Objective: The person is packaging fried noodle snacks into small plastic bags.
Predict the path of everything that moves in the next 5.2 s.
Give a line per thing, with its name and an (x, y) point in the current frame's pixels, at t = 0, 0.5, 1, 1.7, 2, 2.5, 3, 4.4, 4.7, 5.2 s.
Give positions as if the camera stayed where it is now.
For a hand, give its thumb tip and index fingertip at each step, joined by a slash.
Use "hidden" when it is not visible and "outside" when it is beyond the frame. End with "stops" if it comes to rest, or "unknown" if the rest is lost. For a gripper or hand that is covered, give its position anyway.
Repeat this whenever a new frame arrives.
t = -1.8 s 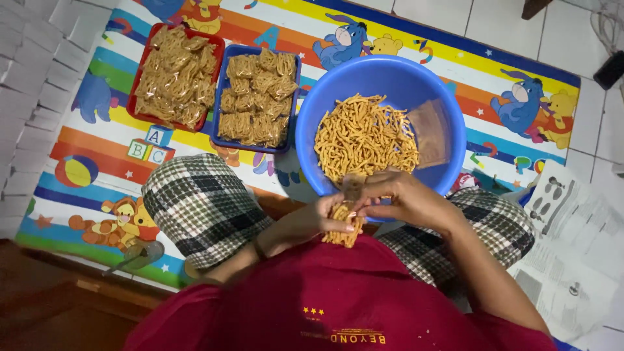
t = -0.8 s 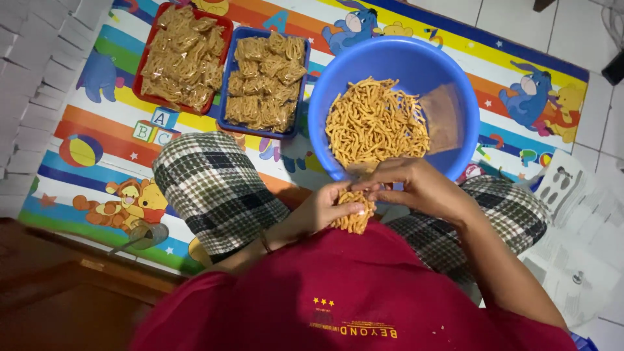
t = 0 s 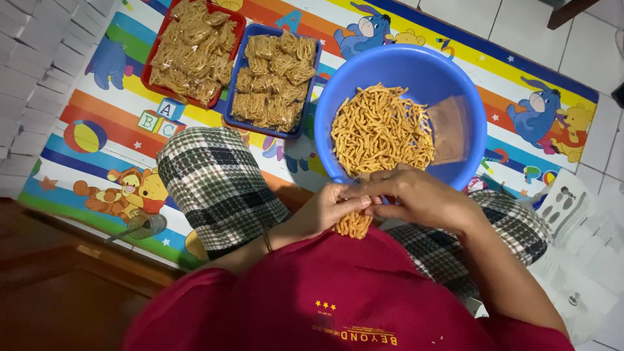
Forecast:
filled clear packet of noodle snacks: (354, 217) (352, 212) (351, 208) (352, 211) (357, 219) (361, 217) (358, 218) (354, 218) (353, 210) (368, 189)
left hand: (372, 204)/(379, 201) (360, 194)/(367, 198) (363, 188)/(371, 179) (363, 195)/(359, 200) (367, 200)/(380, 188) (367, 199)/(379, 187) (368, 199)/(368, 189) (342, 200)/(345, 213) (348, 199)/(334, 203) (357, 175)/(362, 165)
right hand: (370, 216)/(373, 214) (375, 195)/(359, 164) (370, 178)/(365, 136) (368, 174)/(372, 175) (397, 164)/(409, 165) (535, 232)/(539, 222) (402, 209)/(408, 183) (374, 208)/(370, 212) (386, 205)/(380, 203) (364, 202)/(361, 165)

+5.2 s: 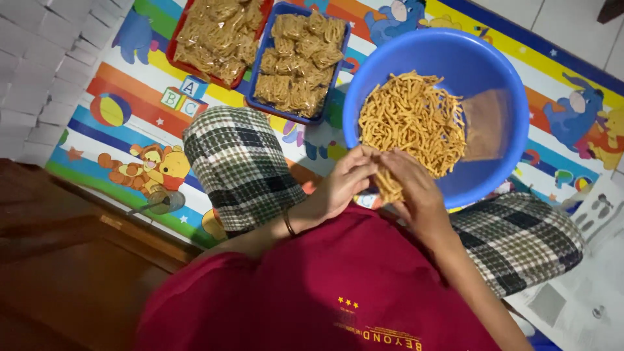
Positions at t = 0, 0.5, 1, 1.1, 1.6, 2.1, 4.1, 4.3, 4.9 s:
filled clear packet of noodle snacks: (388, 183) (390, 165) (311, 101) outside outside outside outside outside outside
left hand: (376, 168)/(382, 158) (380, 179)/(382, 150) (308, 126)/(312, 114) (181, 58)/(173, 56) (214, 54)/(202, 48) outside (267, 42)/(264, 38) (268, 47)/(264, 41) (270, 64)/(268, 57)
right hand: (384, 197)/(384, 158) (385, 177)/(392, 148) (404, 158)/(406, 115) (414, 142)/(420, 108) (405, 150)/(410, 123) (403, 160)/(405, 140) unknown

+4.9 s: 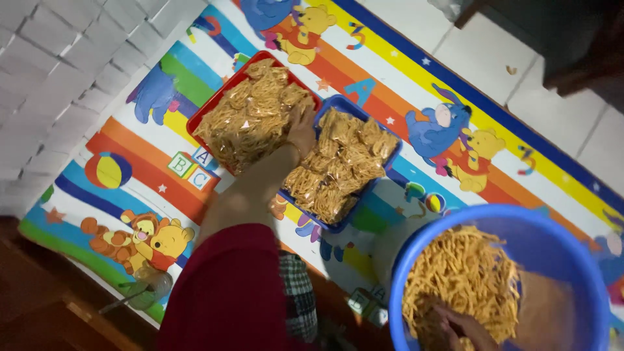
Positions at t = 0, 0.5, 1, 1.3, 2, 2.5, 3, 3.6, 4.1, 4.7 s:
filled clear packet of noodle snacks: (295, 99) outside stops
small clear plastic bag: hidden hidden (552, 293) (581, 319) (563, 310) (502, 287) (513, 308) (492, 345) (493, 338) (507, 349)
left hand: (305, 138)/(304, 129) (292, 162)/(297, 139) outside/(459, 337) outside (446, 349)/(464, 325) (498, 290)/(498, 253) (485, 292)/(485, 257) (520, 341)/(525, 316) (499, 312)/(501, 304) (512, 348)/outside
right hand: (444, 328)/(435, 310) (458, 341)/(447, 327) (566, 286)/(607, 282) (606, 314)/outside (595, 297)/(604, 306) (514, 323)/(551, 294) (564, 320)/(570, 316) (515, 325)/(539, 309) (524, 327)/(538, 318) (534, 323)/(549, 315)

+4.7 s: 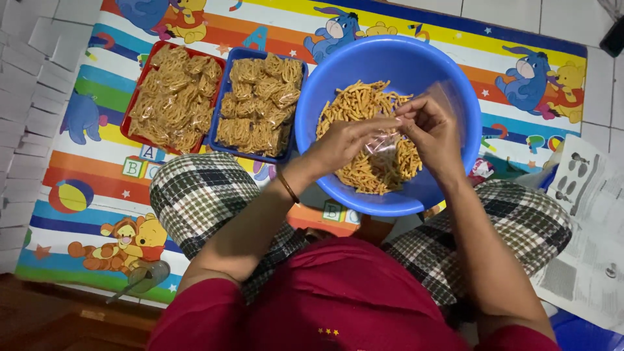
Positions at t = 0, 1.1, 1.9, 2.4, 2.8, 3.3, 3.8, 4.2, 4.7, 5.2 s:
small clear plastic bag: (380, 144) (369, 126) (372, 128) (380, 152) (381, 149) (380, 157) (384, 155) stops
handful of fried noodle sticks: hidden (393, 142) (399, 139) (403, 128) (388, 126) (383, 138) (389, 133) (390, 133) (389, 131) (386, 135)
left hand: (374, 135)/(393, 119) (359, 113)/(359, 126) (352, 126)/(360, 132) (367, 147)/(373, 138) (373, 137)/(374, 120) (370, 144)/(383, 121) (372, 137)/(385, 114) (377, 136)/(386, 113) (378, 136)/(385, 113) (377, 141)/(388, 117)
right hand: (394, 120)/(402, 109) (377, 173)/(388, 147) (403, 148)/(400, 133) (417, 133)/(420, 119) (396, 137)/(399, 124) (395, 160)/(387, 137) (399, 143)/(399, 127) (400, 139)/(396, 127) (394, 141)/(393, 119) (395, 145)/(393, 119)

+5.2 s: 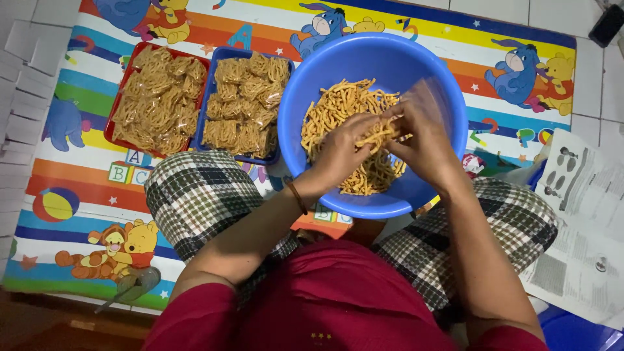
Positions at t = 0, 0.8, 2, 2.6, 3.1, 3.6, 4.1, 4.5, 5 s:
small clear plastic bag: (376, 153) (377, 152) (379, 149) (375, 139) (379, 118) (376, 117) (380, 109) (383, 101) (383, 122)
handful of fried noodle sticks: (377, 135) (374, 132) (378, 136) (371, 127) (372, 123) (368, 120) (370, 113) (373, 107) (380, 125)
left hand: (368, 141)/(379, 116) (369, 139)/(379, 111) (363, 138)/(382, 117) (366, 133)/(383, 106) (366, 114)/(358, 74) (321, 93)/(368, 105) (351, 112)/(361, 89) (347, 111)/(357, 90) (352, 118)/(352, 109)
right hand: (387, 144)/(384, 118) (383, 135)/(384, 123) (394, 134)/(389, 128) (375, 128)/(377, 122) (405, 115)/(407, 114) (408, 105)/(411, 106) (386, 154)/(388, 136) (369, 171)/(377, 144) (405, 124)/(409, 96)

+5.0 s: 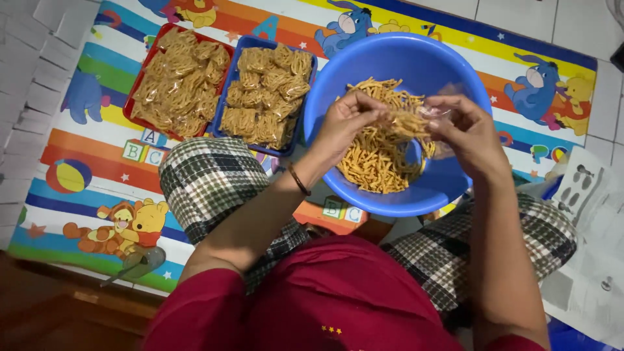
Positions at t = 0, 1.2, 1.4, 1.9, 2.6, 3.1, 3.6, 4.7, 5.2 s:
small clear plastic bag: (408, 120) (406, 114) (405, 118) (397, 123) (391, 135) (389, 115) (401, 96) (393, 104) (396, 103)
handful of fried noodle sticks: (404, 123) (403, 115) (402, 121) (391, 125) (383, 139) (379, 120) (391, 102) (382, 110) (385, 108)
handful of fried noodle sticks: hidden hidden hidden hidden hidden hidden (399, 143) (435, 136) (441, 126)
left hand: (377, 113)/(377, 104) (381, 107)/(398, 99) (383, 111)/(398, 103) (378, 102)/(403, 100) (381, 107)/(411, 101) (361, 92)/(374, 105) (385, 116)/(388, 89) (375, 115)/(376, 97) (374, 119)/(376, 97)
right hand: (430, 124)/(435, 96) (434, 114)/(439, 98) (428, 118)/(433, 107) (423, 127)/(428, 120) (407, 138)/(411, 133) (414, 145)/(418, 137) (388, 172)/(390, 147) (435, 141)/(430, 128) (445, 134)/(445, 119)

